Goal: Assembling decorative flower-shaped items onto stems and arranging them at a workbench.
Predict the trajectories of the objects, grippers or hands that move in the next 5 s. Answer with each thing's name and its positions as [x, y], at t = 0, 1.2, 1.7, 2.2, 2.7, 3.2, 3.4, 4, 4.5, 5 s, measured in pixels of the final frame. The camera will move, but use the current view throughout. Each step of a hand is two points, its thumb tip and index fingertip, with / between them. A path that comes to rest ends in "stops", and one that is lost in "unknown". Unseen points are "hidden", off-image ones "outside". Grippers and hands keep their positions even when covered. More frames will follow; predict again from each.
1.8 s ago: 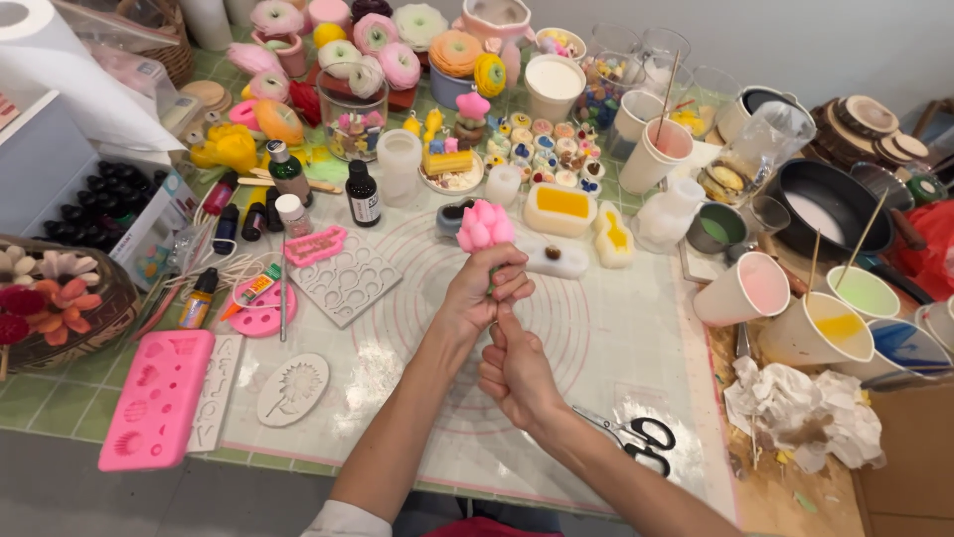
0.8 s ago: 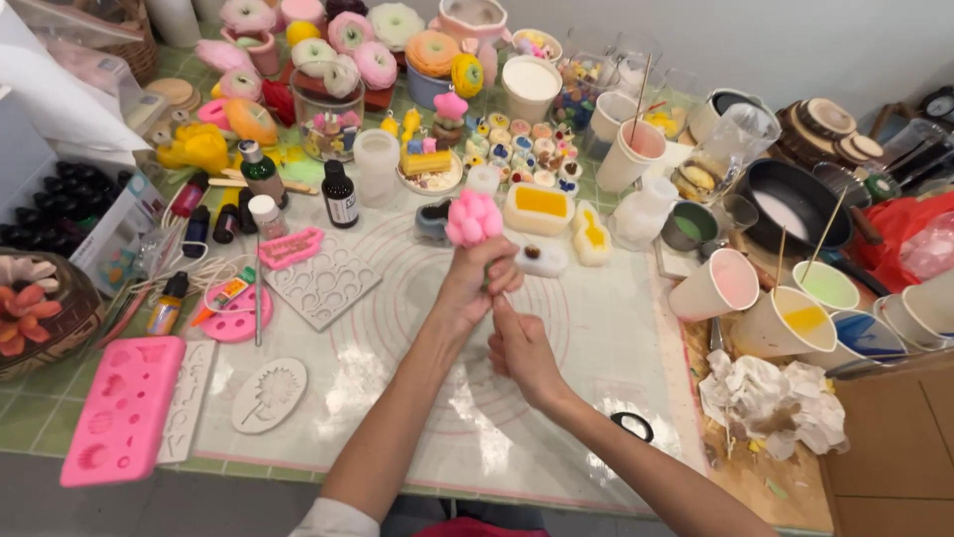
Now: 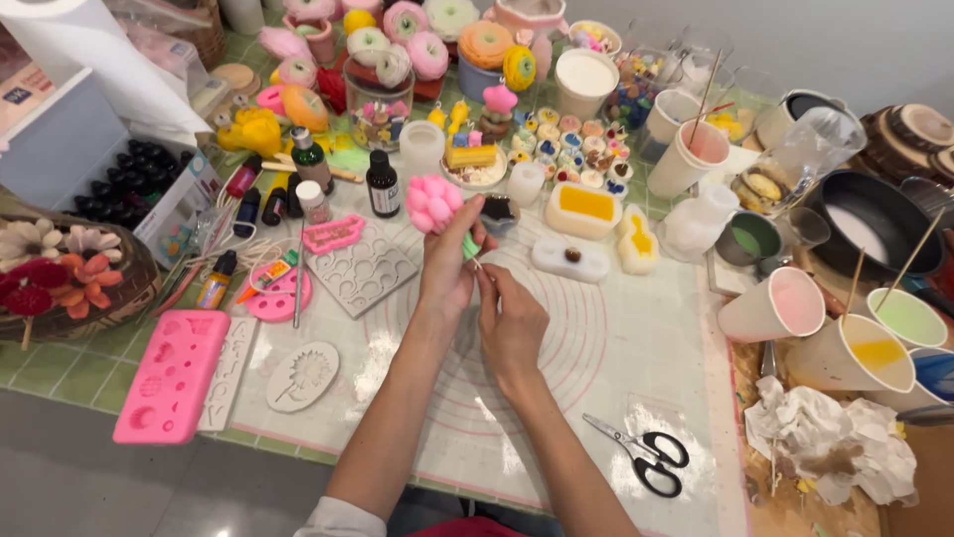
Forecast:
pink flower bouquet candle with green base on a wooden stick: [438, 209] [510, 192] [510, 191] [511, 189] [502, 203] [470, 212] [453, 216] [503, 223] [471, 222] [603, 272]
left hand: [478, 203]/[475, 219] [513, 208]/[532, 219] [515, 207]/[534, 221] [526, 217]/[534, 216] [529, 237]/[519, 220] [501, 224]/[506, 223] [482, 216]/[485, 233] [537, 248]/[524, 269] [518, 235]/[508, 254] [569, 294]/[566, 245]
right hand: [480, 278]/[484, 269] [523, 247]/[499, 260] [531, 249]/[503, 258] [528, 257]/[515, 257] [520, 268]/[513, 265] [515, 279]/[510, 275] [507, 293]/[499, 295] [516, 322]/[500, 329] [562, 291]/[555, 261] [573, 290]/[539, 261]

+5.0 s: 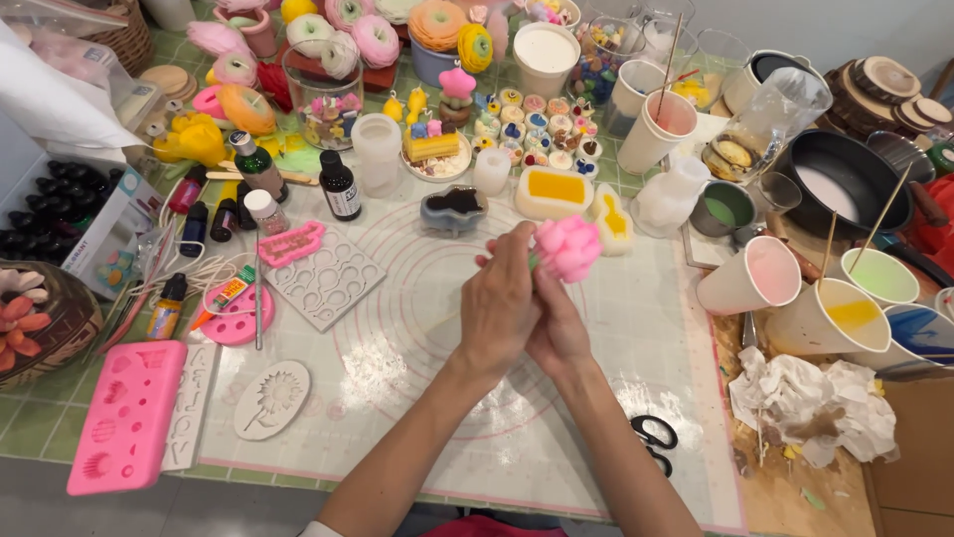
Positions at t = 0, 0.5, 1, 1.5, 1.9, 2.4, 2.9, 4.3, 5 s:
pink flower bouquet candle with green base on a wooden stick: [565, 249] [678, 270] [654, 266] [673, 271] [678, 271] [667, 266] [658, 267] [662, 278] [659, 261]
left hand: [534, 274]/[527, 226] [572, 328]/[580, 313] [583, 324]/[580, 345] [603, 345]/[595, 370] [600, 347]/[595, 366] [590, 348]/[583, 374] [584, 351]/[582, 377] [574, 370]/[578, 383] [583, 345]/[579, 374]
right hand: [537, 270]/[503, 244] [658, 254]/[649, 269] [620, 260]/[636, 289] [631, 265]/[646, 291] [634, 263]/[651, 290] [624, 267]/[646, 293] [613, 263]/[632, 286] [618, 270]/[636, 294] [619, 261]/[639, 287]

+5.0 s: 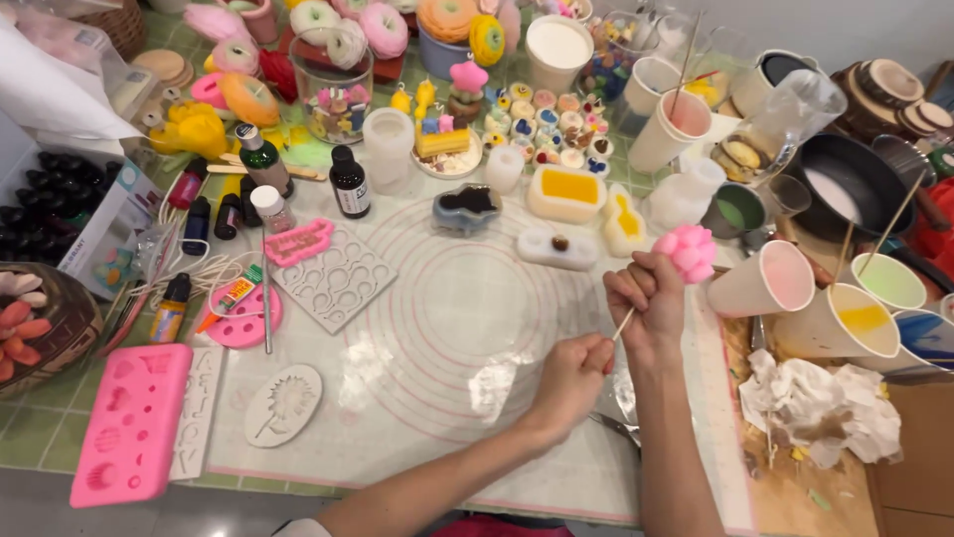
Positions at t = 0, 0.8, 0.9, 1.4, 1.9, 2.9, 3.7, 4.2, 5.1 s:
pink flower bouquet candle with green base on a wooden stick: [683, 255] [678, 257] [689, 255] [692, 260] [692, 265] [732, 258] [696, 241] [673, 248] [684, 252]
left hand: [603, 341]/[598, 370] [585, 330]/[580, 350] [592, 331]/[590, 352] [640, 312]/[632, 345] [648, 327]/[630, 348] [625, 302]/[604, 329] [627, 307]/[633, 319] [627, 303]/[627, 344] [626, 314]/[617, 341]
right hand: [640, 255]/[660, 282] [633, 252]/[654, 281] [638, 251]/[654, 281] [648, 255]/[667, 285] [642, 262]/[666, 288] [686, 242]/[698, 275] [661, 247]/[678, 279] [627, 249]/[646, 272] [630, 254]/[649, 275]

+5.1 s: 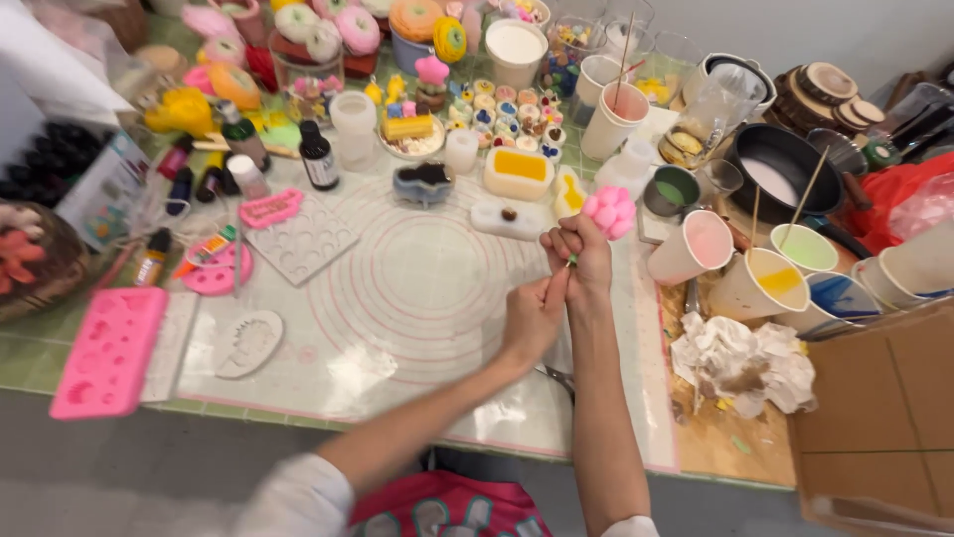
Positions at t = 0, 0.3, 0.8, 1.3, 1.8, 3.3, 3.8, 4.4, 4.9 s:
pink flower bouquet candle with green base on a wooden stick: [607, 215] [616, 217] [617, 205] [527, 184] [432, 189] [426, 189] [405, 187] stops
left hand: [556, 270]/[552, 297] [562, 271]/[558, 296] [549, 258]/[545, 281] [499, 225]/[512, 191] [477, 196]/[462, 213] [463, 204]/[450, 212] [432, 175]/[434, 205] [445, 184]/[442, 209] [443, 183]/[441, 210]
right hand: [563, 220]/[580, 238] [574, 220]/[593, 239] [575, 234]/[563, 205] [525, 238]/[520, 250] [464, 254]/[464, 273] [456, 260]/[463, 295] [439, 239]/[448, 239] [443, 239]/[442, 239] [443, 241]/[448, 233]

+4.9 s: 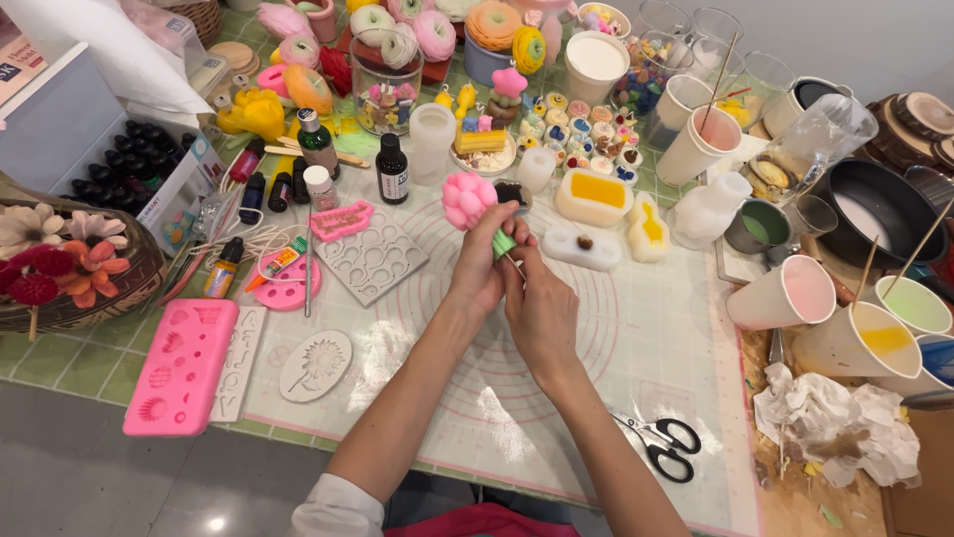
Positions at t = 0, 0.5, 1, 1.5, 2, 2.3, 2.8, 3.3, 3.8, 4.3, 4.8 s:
pink flower bouquet candle with green base on a wooden stick: [473, 206] [501, 207] [499, 213] [494, 208] [450, 205] [454, 202] [469, 206] [477, 205] stops
left hand: [509, 204]/[504, 231] [536, 223]/[534, 232] [539, 232]/[522, 248] [524, 231]/[499, 240] [497, 215]/[486, 234] [496, 212]/[480, 234] [514, 225]/[496, 244] [515, 226]/[501, 242] [520, 232]/[503, 246] [518, 228]/[500, 242] [521, 229]/[504, 252]
right hand: [507, 264]/[512, 256] [526, 273]/[518, 282] [523, 278]/[525, 310] [505, 277]/[505, 312] [524, 310]/[523, 340] [518, 309]/[524, 282] [495, 274]/[483, 291] [498, 279]/[489, 315] [511, 281]/[517, 305] [510, 284]/[512, 316] [507, 288]/[505, 325]

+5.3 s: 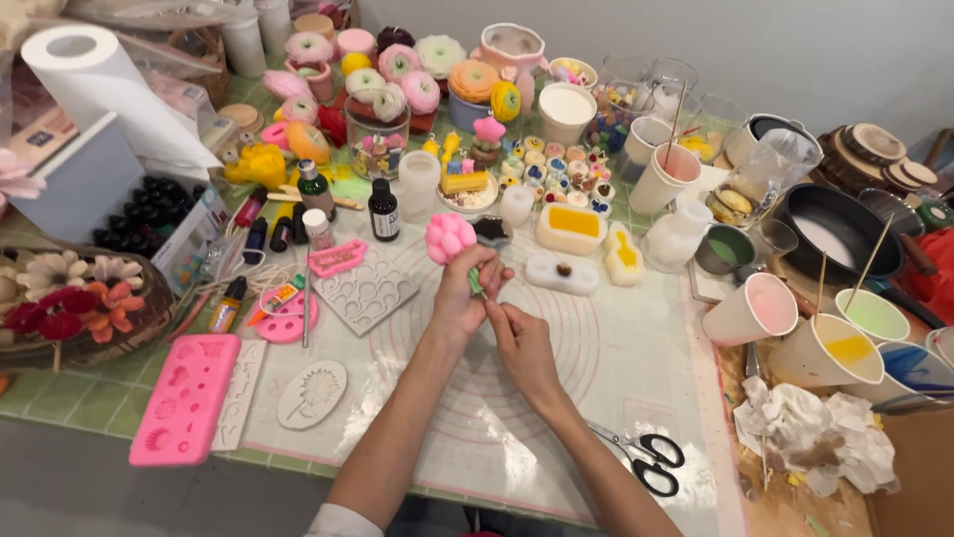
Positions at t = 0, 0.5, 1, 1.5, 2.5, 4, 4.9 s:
pink flower bouquet candle with green base on a wooden stick: [452, 242] [445, 233] [463, 223] [515, 233] [531, 238] [703, 280] [621, 305]
left hand: [489, 248]/[475, 269] [484, 231]/[481, 246] [499, 231]/[493, 240] [539, 250]/[541, 268] [556, 264]/[555, 290] [735, 334]/[701, 311] [360, 267]/[360, 230]
right hand: [491, 303]/[495, 331] [497, 305]/[501, 303] [492, 304]/[485, 303] [520, 300]/[512, 302] [538, 302]/[521, 311] [656, 347]/[650, 311] [620, 367]/[598, 341]

